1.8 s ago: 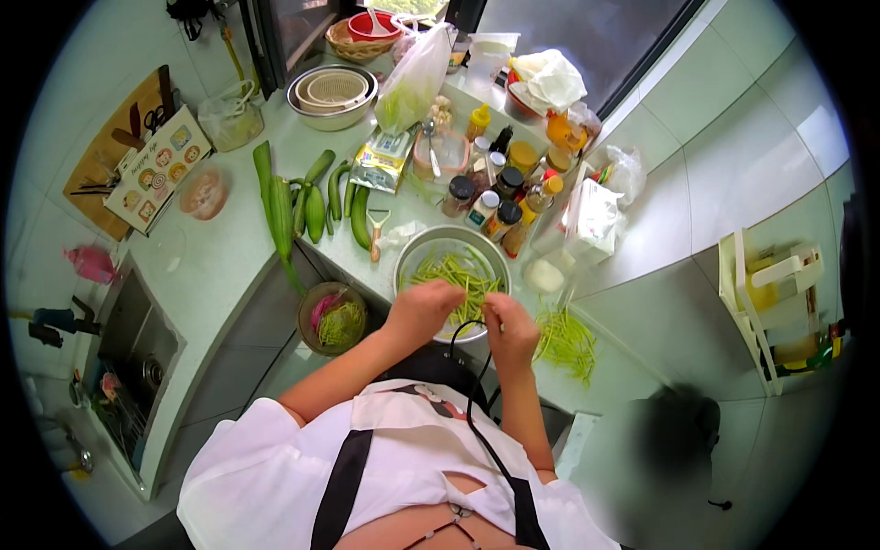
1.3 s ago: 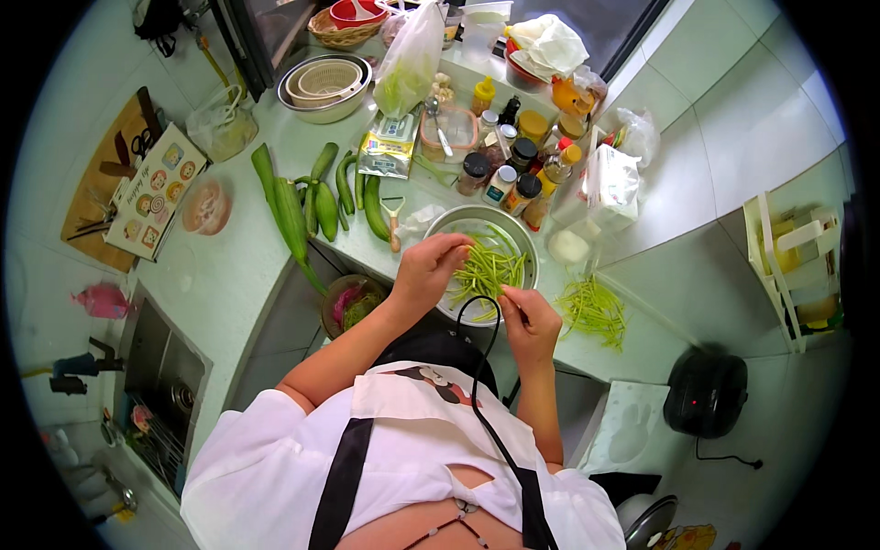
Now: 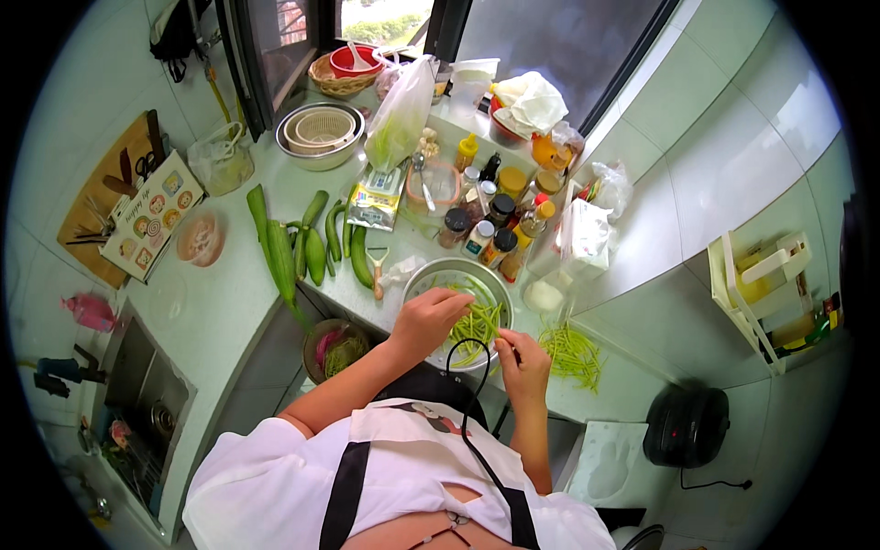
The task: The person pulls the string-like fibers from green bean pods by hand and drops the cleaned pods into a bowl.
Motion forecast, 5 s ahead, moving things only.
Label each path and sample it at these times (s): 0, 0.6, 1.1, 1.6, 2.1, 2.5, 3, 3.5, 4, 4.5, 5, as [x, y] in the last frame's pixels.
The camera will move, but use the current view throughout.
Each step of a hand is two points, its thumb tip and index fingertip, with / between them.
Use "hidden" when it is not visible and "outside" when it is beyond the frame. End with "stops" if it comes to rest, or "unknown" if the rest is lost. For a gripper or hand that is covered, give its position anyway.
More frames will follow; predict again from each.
green bean pod: [485, 319] [496, 328] [496, 333] [536, 314] [511, 317] [488, 331] [491, 336] [492, 349] [507, 338] [501, 318] [492, 323]
left hand: [463, 313]/[469, 298] [486, 321]/[488, 302] [487, 321]/[474, 319] [403, 342]/[398, 338] [338, 344]/[335, 335] [441, 341]/[450, 326] [447, 344]/[452, 340] [459, 311]/[463, 306] [480, 324]/[479, 318] [403, 327]/[405, 320] [335, 338]/[332, 337]
right hand: [497, 342]/[500, 333] [502, 344]/[507, 337] [504, 344]/[509, 336] [545, 307]/[539, 303] [519, 313]/[514, 310] [497, 323]/[495, 322] [507, 323]/[503, 313] [494, 351]/[493, 342] [506, 347]/[511, 338] [508, 327]/[511, 320] [491, 346]/[500, 331]

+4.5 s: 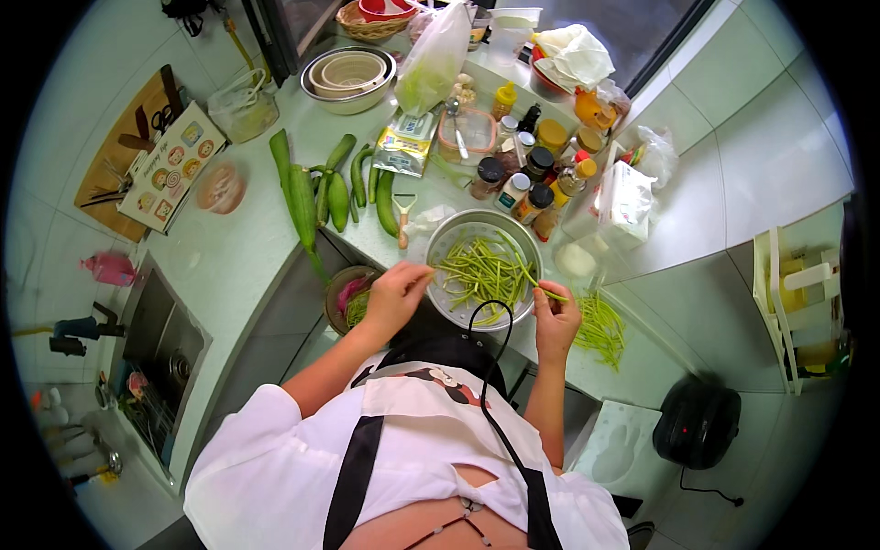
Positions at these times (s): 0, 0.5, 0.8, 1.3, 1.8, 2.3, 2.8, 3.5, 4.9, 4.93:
green bean pod: hidden hidden hidden hidden [566, 343] [546, 295] [525, 290] [528, 299] [578, 291] [581, 290]
left hand: [425, 279]/[429, 272] [356, 286]/[353, 285] [347, 288]/[335, 288] [401, 278]/[389, 279] [476, 299]/[466, 298] [522, 294]/[533, 276] [499, 280]/[499, 271] [522, 291]/[520, 269] [488, 298]/[496, 291] [476, 295]/[482, 289]
right hand: [536, 290]/[540, 282] [516, 307]/[527, 292] [525, 318]/[531, 306] [558, 344]/[563, 339] [565, 333]/[571, 338] [557, 313]/[562, 312] [533, 306]/[537, 298] [528, 317]/[532, 310] [577, 290]/[575, 288] [580, 289]/[577, 287]

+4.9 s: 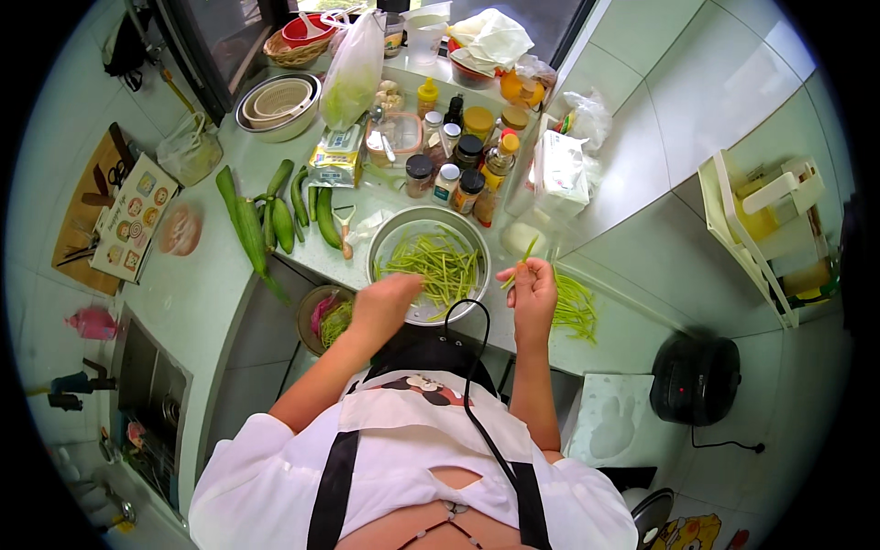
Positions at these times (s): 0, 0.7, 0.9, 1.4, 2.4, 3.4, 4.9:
green bean pod: [521, 265] [487, 261] [459, 278] [467, 287] [483, 286] [497, 269] hidden
left hand: [415, 290]/[419, 284] [349, 298]/[343, 294] [413, 286]/[412, 282] [441, 291]/[439, 294] [454, 283]/[456, 296] [437, 285]/[435, 297] [418, 278]/[425, 281]
right hand: [519, 264]/[517, 263] [485, 262]/[486, 263] [462, 276]/[465, 276] [466, 288]/[470, 286] [500, 279]/[494, 285] [482, 282]/[485, 277] [530, 331]/[532, 326]

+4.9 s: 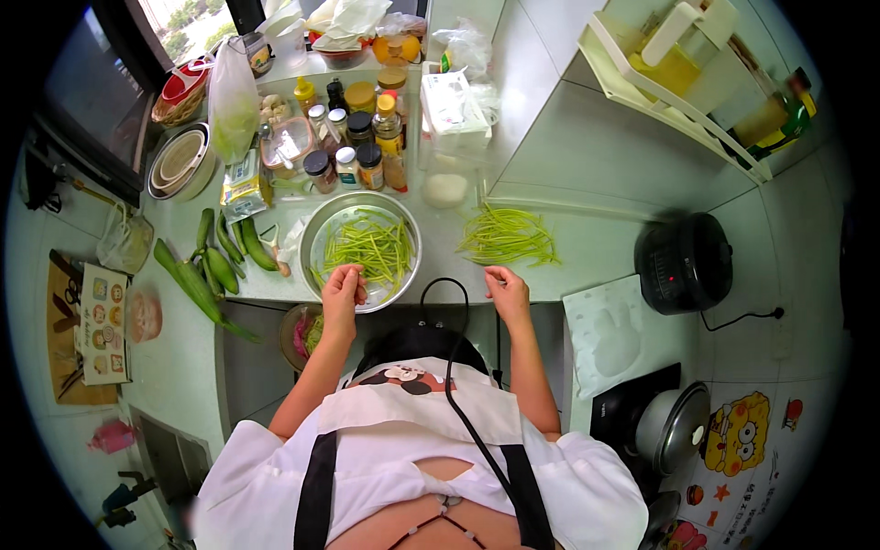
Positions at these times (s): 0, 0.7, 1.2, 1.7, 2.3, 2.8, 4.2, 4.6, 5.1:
green bean pod: hidden [542, 238] [546, 231] [560, 203] [384, 220] [381, 229] [379, 255] [351, 239] [363, 270]
left hand: [351, 268]/[359, 268] [387, 284]/[394, 283] [388, 283]/[396, 281] [364, 270]/[373, 268] [321, 248]/[323, 231] [337, 248]/[329, 221] [360, 246]/[356, 265] [360, 252]/[360, 273] [369, 280]/[371, 300]
right hand: [486, 275]/[487, 269] [543, 239]/[549, 235] [552, 228]/[554, 228] [576, 210]/[575, 207] [444, 226]/[436, 219] [437, 234]/[433, 226] [400, 268]/[400, 257] [387, 275]/[386, 252] [379, 277]/[373, 261]

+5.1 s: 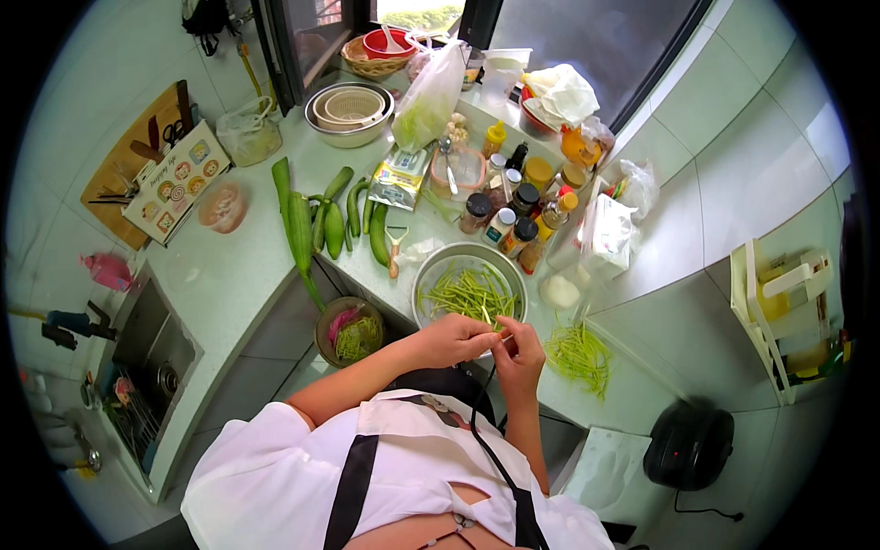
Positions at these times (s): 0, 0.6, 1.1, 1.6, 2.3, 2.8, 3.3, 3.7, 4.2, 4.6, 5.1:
green bean pod: [491, 324] [460, 321] [510, 308] [485, 309] [497, 319] [495, 328] [545, 318] [511, 309] hidden hidden hidden
left hand: [498, 337]/[482, 351] [452, 321]/[437, 317] [362, 311]/[353, 307] [420, 305]/[423, 292] [471, 323]/[469, 319] [490, 317]/[488, 312] [449, 329]/[450, 325] [351, 322]/[348, 318] [390, 305]/[390, 301] [448, 306]/[449, 302] [489, 335]/[487, 330]
right hand: [495, 336]/[500, 322] [472, 322]/[472, 322] [518, 311]/[517, 306] [496, 312]/[495, 308] [511, 320]/[514, 318] [496, 336]/[496, 332] [542, 320]/[536, 317] [510, 318]/[513, 309] [514, 344]/[515, 337] [541, 381]/[544, 376] [566, 380]/[572, 373]

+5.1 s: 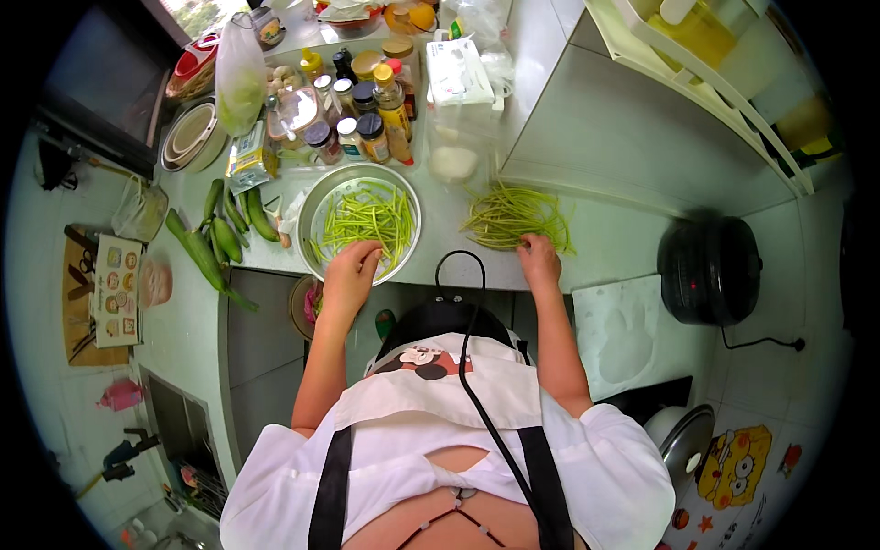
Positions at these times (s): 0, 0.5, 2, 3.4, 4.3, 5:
green bean pod: [524, 242] [531, 215] [339, 246] [360, 238] [372, 202] [363, 224]
left hand: [378, 254]/[378, 248] [378, 270]/[376, 265] [303, 240]/[303, 225] [345, 249]/[340, 249] [288, 289]/[286, 284] [328, 254]/[326, 247]
right hand: [522, 249]/[526, 239] [530, 222]/[532, 217] [367, 262]/[369, 251] [363, 237]/[363, 230] [375, 200]/[376, 193] [379, 227]/[376, 219]

